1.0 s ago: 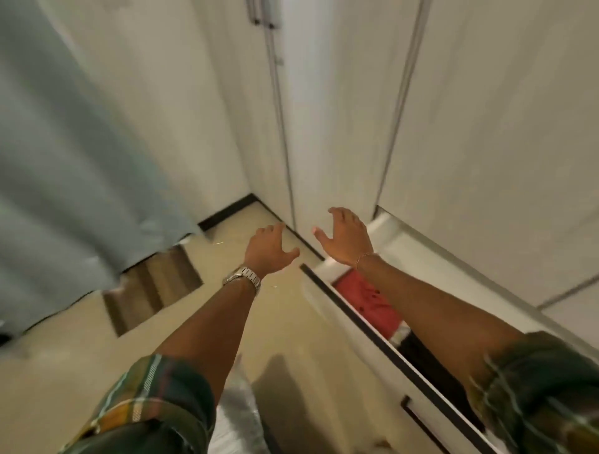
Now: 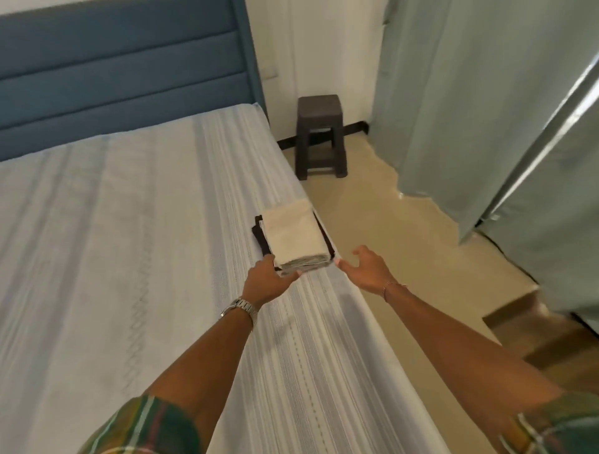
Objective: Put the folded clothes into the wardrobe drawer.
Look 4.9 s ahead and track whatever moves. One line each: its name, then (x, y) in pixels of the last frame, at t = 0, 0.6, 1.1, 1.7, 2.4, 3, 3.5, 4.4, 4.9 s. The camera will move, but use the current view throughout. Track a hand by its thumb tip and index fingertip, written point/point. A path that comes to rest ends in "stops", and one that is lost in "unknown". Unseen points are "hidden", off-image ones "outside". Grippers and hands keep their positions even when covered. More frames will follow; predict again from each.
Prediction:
stack of folded clothes with cream top: (294, 238) (289, 232) (292, 231) (426, 277) hidden hidden hidden hidden hidden
left hand: (304, 271)/(278, 263) (284, 231)/(278, 238) (285, 232)/(281, 237) (409, 261)/(396, 258) unknown
right hand: (336, 260)/(353, 254) (298, 226)/(310, 236) (298, 227)/(311, 225) (445, 266)/(469, 261) unknown

